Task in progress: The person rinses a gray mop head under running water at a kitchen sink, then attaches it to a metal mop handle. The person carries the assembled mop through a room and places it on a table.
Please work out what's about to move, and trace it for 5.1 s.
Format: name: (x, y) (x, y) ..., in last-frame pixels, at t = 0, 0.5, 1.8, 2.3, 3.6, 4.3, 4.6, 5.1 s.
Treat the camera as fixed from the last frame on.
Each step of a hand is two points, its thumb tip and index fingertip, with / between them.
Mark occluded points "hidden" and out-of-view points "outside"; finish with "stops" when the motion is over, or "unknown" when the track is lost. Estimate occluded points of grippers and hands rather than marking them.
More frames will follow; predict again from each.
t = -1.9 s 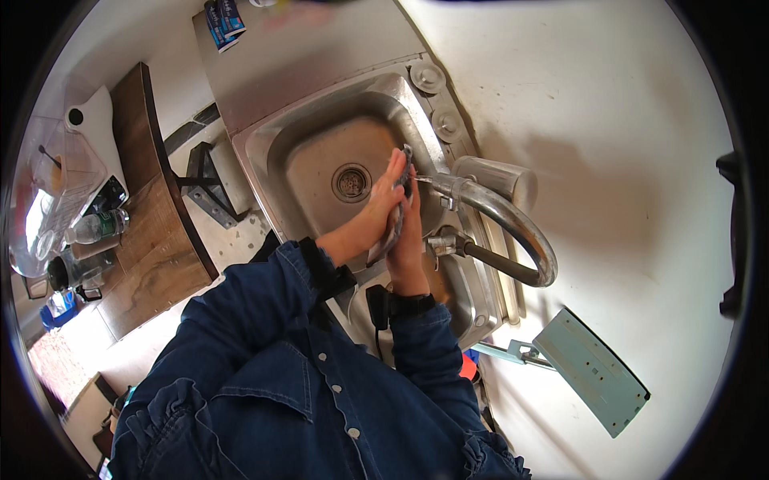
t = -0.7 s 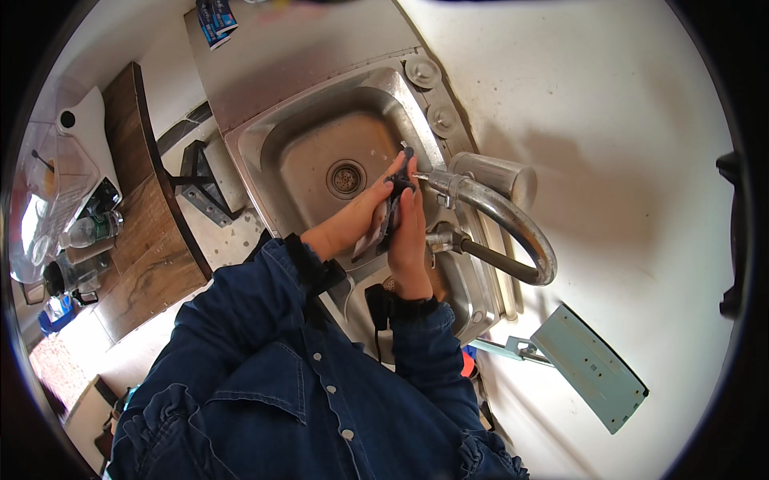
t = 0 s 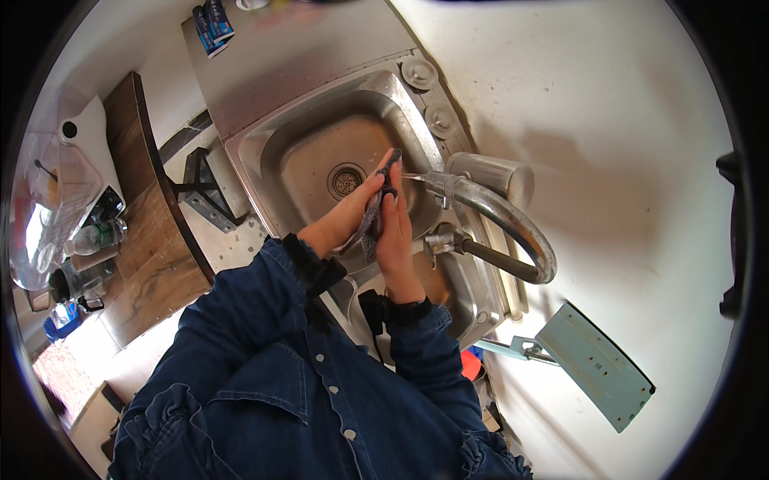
gray and white mop pad: (376, 210) (385, 203) (394, 192) (391, 192) (376, 193) (385, 191) (385, 194) (371, 198)
left hand: (381, 177)/(392, 164) (375, 181)/(387, 162) (397, 209)/(404, 172) unknown
right hand: (389, 198)/(385, 172) (410, 181)/(398, 160) (419, 174)/(406, 152) (418, 182)/(399, 164) (388, 193)/(389, 158) (398, 194)/(396, 160) (400, 195)/(397, 164) (386, 212)/(401, 198)

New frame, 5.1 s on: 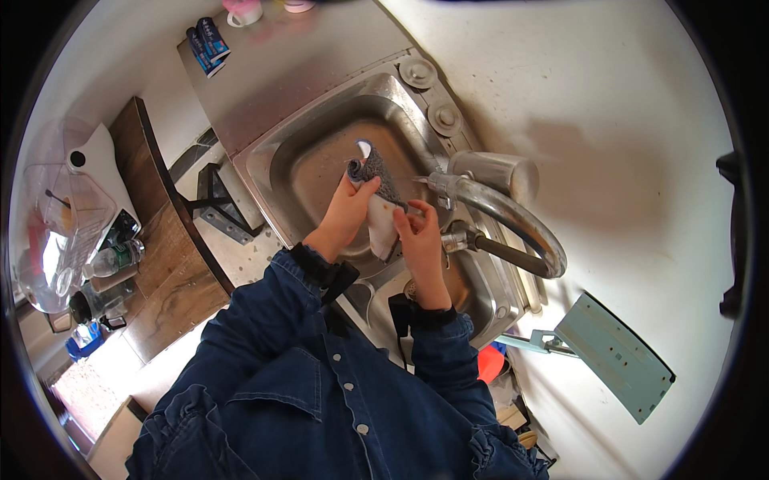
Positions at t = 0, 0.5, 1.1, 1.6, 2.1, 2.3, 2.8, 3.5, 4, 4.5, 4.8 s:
gray and white mop pad: (381, 202) (392, 192) (389, 187) (392, 184) (395, 184) (397, 196) (397, 197) (408, 190) (412, 191) (411, 191) (405, 192)
left hand: (377, 179)/(374, 163) (389, 186)/(393, 171) (376, 179)/(398, 181) (389, 184)/(402, 168) (396, 192)/(408, 182) (400, 208)/(405, 185) (403, 233)/(393, 157) (409, 224)/(416, 201) (411, 215)/(410, 199) (402, 213)/(403, 202) (406, 212)/(400, 186)
right hand: (397, 215)/(411, 200) (413, 185)/(434, 166) (392, 185)/(400, 152) (400, 184)/(413, 152) (404, 187)/(414, 155) (414, 184)/(425, 153) (397, 191)/(401, 176) (399, 184)/(407, 168) (383, 203)/(410, 177) (390, 173)/(403, 183) (399, 171)/(412, 172)

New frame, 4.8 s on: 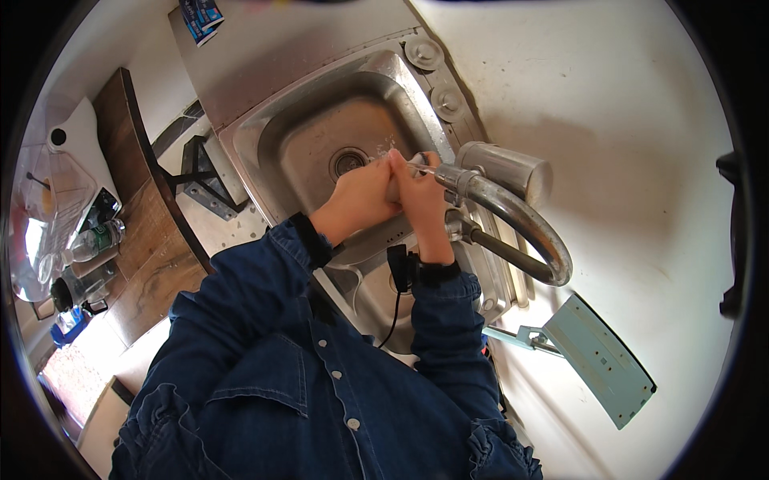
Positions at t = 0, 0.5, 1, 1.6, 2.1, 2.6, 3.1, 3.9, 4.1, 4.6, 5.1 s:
gray and white mop pad: (401, 178) (404, 179) (405, 166) (398, 168) (408, 175) (409, 177) (375, 161) (373, 169) (365, 170) (362, 209) (386, 195)
left hand: (401, 199)/(397, 171) (406, 211)/(409, 200) (401, 204)/(405, 191) (397, 202)/(387, 171) (412, 209)/(415, 188) (398, 210)/(400, 196) (365, 152)/(347, 131) (346, 166)/(347, 151) (328, 167)/(333, 156) (359, 189)/(364, 167) (340, 179)/(354, 183)
right hand: (398, 156)/(410, 157) (390, 175)/(399, 155) (381, 167)/(404, 161) (403, 147)/(412, 137) (379, 180)/(409, 164) (397, 156)/(400, 169) (405, 172)/(411, 163) (411, 184)/(411, 177) (414, 194)/(415, 184) (368, 212)/(376, 189) (414, 199)/(419, 171)

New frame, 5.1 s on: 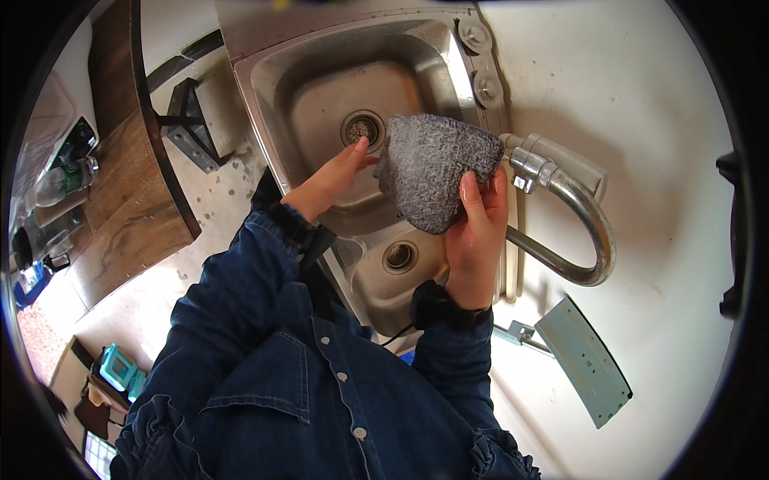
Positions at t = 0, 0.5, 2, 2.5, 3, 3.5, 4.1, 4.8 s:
gray and white mop pad: (435, 166) (431, 171) (430, 142) (435, 141) (451, 155) (452, 166) (466, 173) (476, 180)
left hand: (367, 141)/(372, 149) (365, 136)/(377, 142) (368, 112)/(376, 101) (428, 171)/(424, 131) (444, 178)/(444, 139) (447, 149)/(452, 128) (368, 85)/(375, 88) (437, 138)/(439, 133)
right hand: (469, 176)/(473, 149) (481, 190)/(483, 160) (507, 216)/(521, 196) (441, 168)/(471, 144) (449, 171)/(465, 159) (462, 183)/(473, 182) (478, 190)/(488, 190) (492, 186)/(499, 188)

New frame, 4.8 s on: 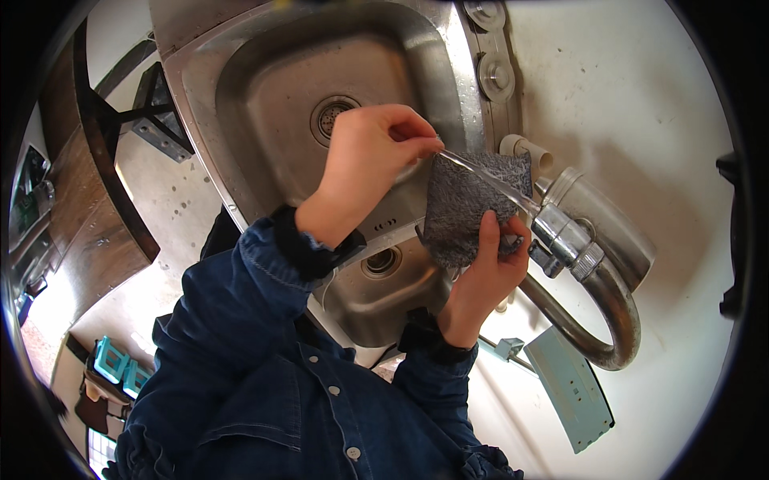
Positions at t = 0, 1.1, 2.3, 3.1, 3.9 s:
gray and white mop pad: (473, 202) (464, 197) (426, 198) (444, 188) (447, 179)
left hand: (425, 143)/(428, 135) (427, 138)/(439, 116) (426, 169)/(442, 129) (351, 106)/(372, 119) (402, 204)/(415, 133)
right hand: (493, 213)/(501, 214) (484, 216)/(494, 214) (436, 224)/(457, 212) (477, 205)/(481, 194) (448, 211)/(493, 190)

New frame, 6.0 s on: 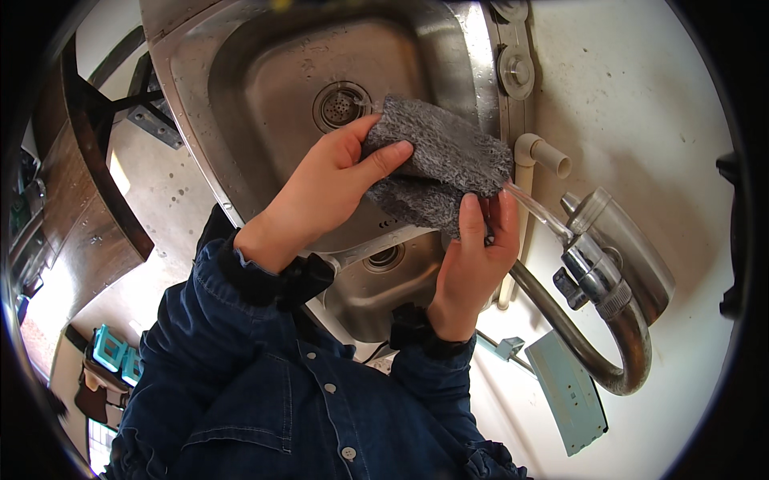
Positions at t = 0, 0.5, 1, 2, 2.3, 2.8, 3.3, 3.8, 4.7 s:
gray and white mop pad: (440, 162) (431, 135) (426, 150) (420, 146) (415, 142) (418, 157) (428, 150) (453, 164) (470, 192)
left hand: (406, 148)/(416, 131) (387, 126)/(410, 111) (382, 120)/(396, 92) (383, 144)/(405, 122) (391, 155)/(410, 128) (391, 166)/(414, 140) (400, 171)/(427, 145) (426, 180)/(446, 147) (448, 163)/(457, 135)
right hand: (466, 199)/(488, 173) (431, 207)/(500, 158) (465, 205)/(468, 179) (452, 185)/(488, 155) (435, 176)/(459, 148) (502, 181)/(492, 166) (483, 211)/(481, 181) (490, 223)/(503, 195) (498, 236)/(507, 214)

